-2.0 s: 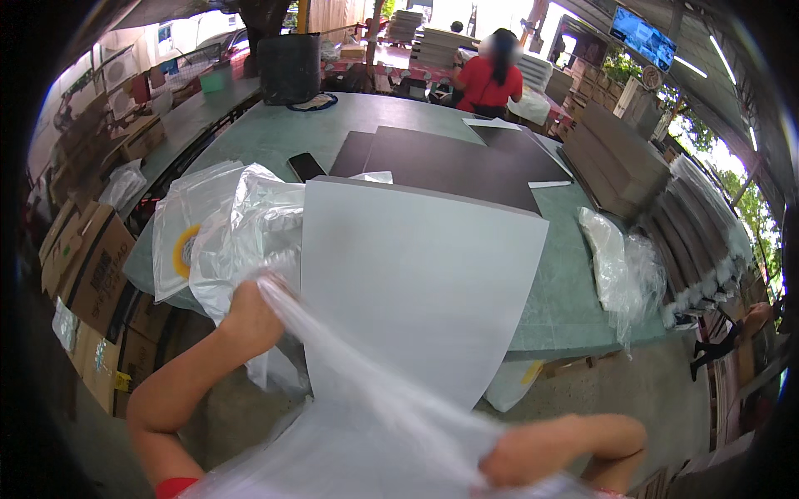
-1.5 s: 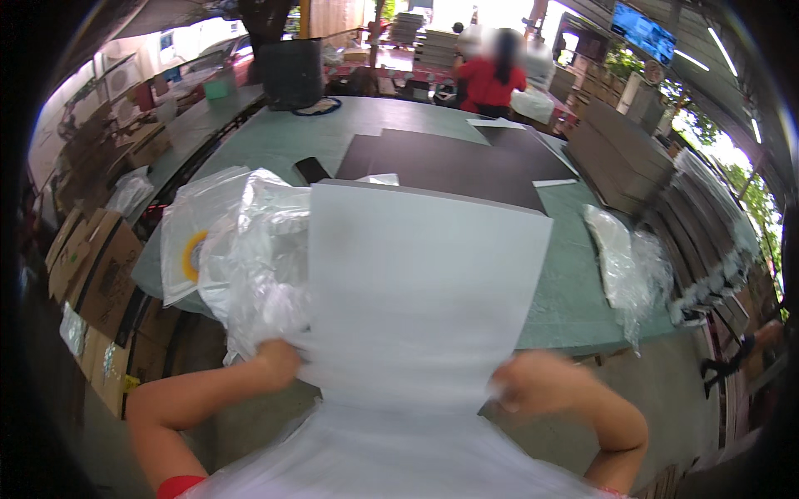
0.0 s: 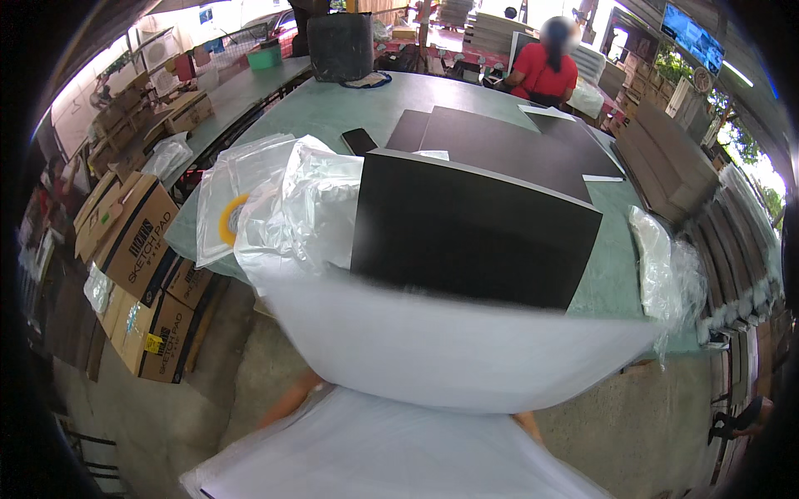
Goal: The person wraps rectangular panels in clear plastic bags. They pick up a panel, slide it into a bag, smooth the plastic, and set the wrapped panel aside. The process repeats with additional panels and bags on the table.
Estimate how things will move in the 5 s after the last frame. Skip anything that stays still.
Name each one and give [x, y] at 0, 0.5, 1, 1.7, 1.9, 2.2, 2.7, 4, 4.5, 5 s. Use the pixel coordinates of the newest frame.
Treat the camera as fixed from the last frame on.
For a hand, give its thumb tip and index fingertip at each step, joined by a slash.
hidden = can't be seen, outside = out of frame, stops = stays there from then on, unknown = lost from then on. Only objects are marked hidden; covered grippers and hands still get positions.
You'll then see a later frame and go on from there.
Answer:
black and white rectangular panel: [449, 353] [407, 471] [449, 453] stops
clear plastic bag: [443, 362] [407, 459] [449, 453] stops
clear plastic bag: hidden [314, 349] [445, 346] [416, 348] [407, 341] [403, 347] [401, 333] [466, 392] [437, 393] [443, 349]
left hand: [334, 379]/[335, 376] [382, 421]/[383, 413] [458, 335]/[458, 277] [414, 292]/[412, 272] [462, 467]/[489, 451] [457, 468]/[471, 452] [456, 400]/[433, 384] [435, 429]/[450, 420] [432, 359]/[438, 366] [355, 352]/[355, 351]
right hand: [523, 379]/[514, 388] [463, 454]/[449, 436] [477, 354]/[460, 320] [462, 349]/[459, 339] [478, 343]/[479, 338] [488, 360]/[494, 357] [465, 362]/[464, 368] [576, 368]/[579, 319] [468, 444]/[447, 445] [511, 392]/[518, 376]

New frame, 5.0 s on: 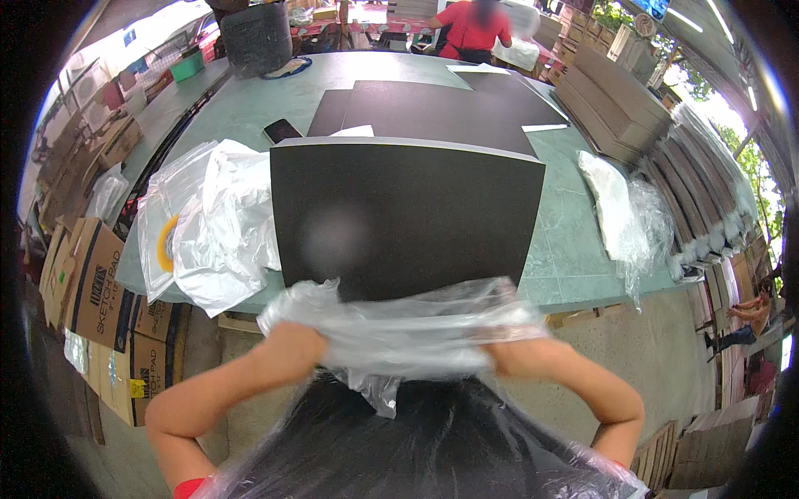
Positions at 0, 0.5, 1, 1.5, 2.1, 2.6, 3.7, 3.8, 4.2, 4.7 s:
black and white rectangular panel: [403, 243] [403, 243] [403, 243] [406, 263] [416, 289] [414, 445] [406, 443] [405, 446] [397, 465] [371, 481]
clear plastic bag: [399, 334] [415, 352] [350, 264] [375, 208] [424, 251] [412, 463] [406, 441] [405, 444] [396, 459] [371, 481]
clear plastic bag: hidden hidden [302, 400] [302, 400] [302, 400] [302, 400] [302, 400] [302, 400] [302, 400] [367, 369]
left hand: [310, 355]/[310, 354] [341, 406]/[335, 404] [239, 236]/[237, 244] [250, 193]/[267, 151] [271, 335]/[277, 330] [219, 485]/[243, 465] [330, 366]/[317, 348] [325, 371]/[314, 353] [364, 459]/[389, 441] [409, 315]/[412, 264]
right hand: [480, 368]/[485, 349] [524, 298]/[522, 290] [527, 255]/[526, 234] [567, 210]/[556, 168] [502, 342]/[494, 325] [598, 483]/[581, 463] [481, 357]/[488, 349] [481, 363]/[485, 354] [481, 478]/[434, 469] [396, 346]/[390, 330]

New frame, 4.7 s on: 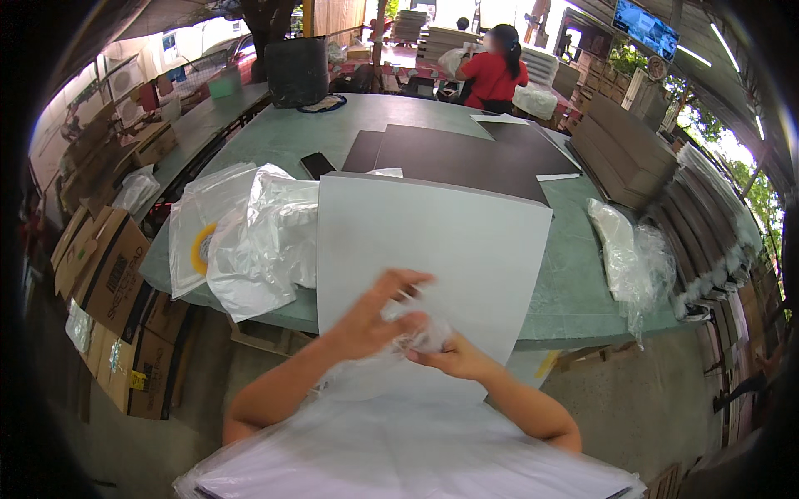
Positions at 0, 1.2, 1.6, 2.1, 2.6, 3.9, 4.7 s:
black and white rectangular panel: [427, 281] [427, 281] [427, 281] [427, 281] [427, 281] [416, 299] [430, 313]
clear plastic bag: [399, 349] [378, 331] [436, 333] [434, 356] [424, 386] [428, 216] [425, 314]
left hand: [428, 329]/[432, 287] [275, 294]/[272, 295] [423, 360]/[415, 353] [393, 352]/[385, 368] [338, 350]/[340, 335] [304, 206]/[333, 177] [327, 397]/[332, 394]
right hand: [411, 361]/[406, 348] [491, 331]/[492, 348] [462, 332]/[462, 312] [476, 357]/[458, 366] [560, 434]/[527, 427] [579, 244]/[569, 214] [478, 386]/[478, 376]

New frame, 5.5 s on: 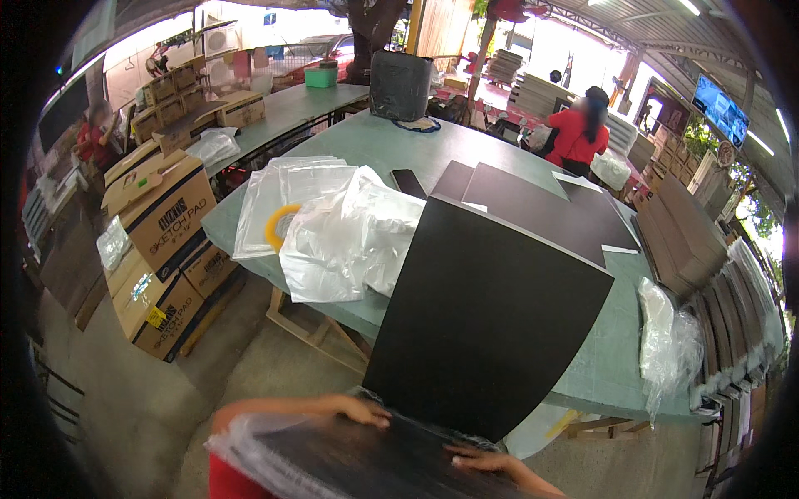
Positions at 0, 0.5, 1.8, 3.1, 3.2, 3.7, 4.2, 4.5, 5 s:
black and white rectangular panel: [368, 464] [367, 448] [435, 471] stops
clear plastic bag: [368, 459] [367, 445] [435, 471] stops
clear plastic bag: hidden [375, 245] [428, 402] [446, 360] [450, 364] [444, 376] [429, 392] [497, 403] [465, 393]
left hand: [386, 428]/[390, 418] [391, 281]/[392, 273] [438, 380]/[440, 377] [467, 364]/[451, 369] [465, 362]/[448, 367] [339, 362]/[336, 367] [326, 292]/[324, 281] [426, 411]/[430, 402] [402, 395]/[405, 384]
right hand: [455, 464]/[449, 452] [461, 446]/[461, 443] [456, 420]/[456, 399] [504, 360]/[495, 370] [502, 363]/[493, 372] [579, 357]/[576, 363] [547, 358]/[538, 363] [613, 381]/[606, 383] [506, 420]/[496, 421]

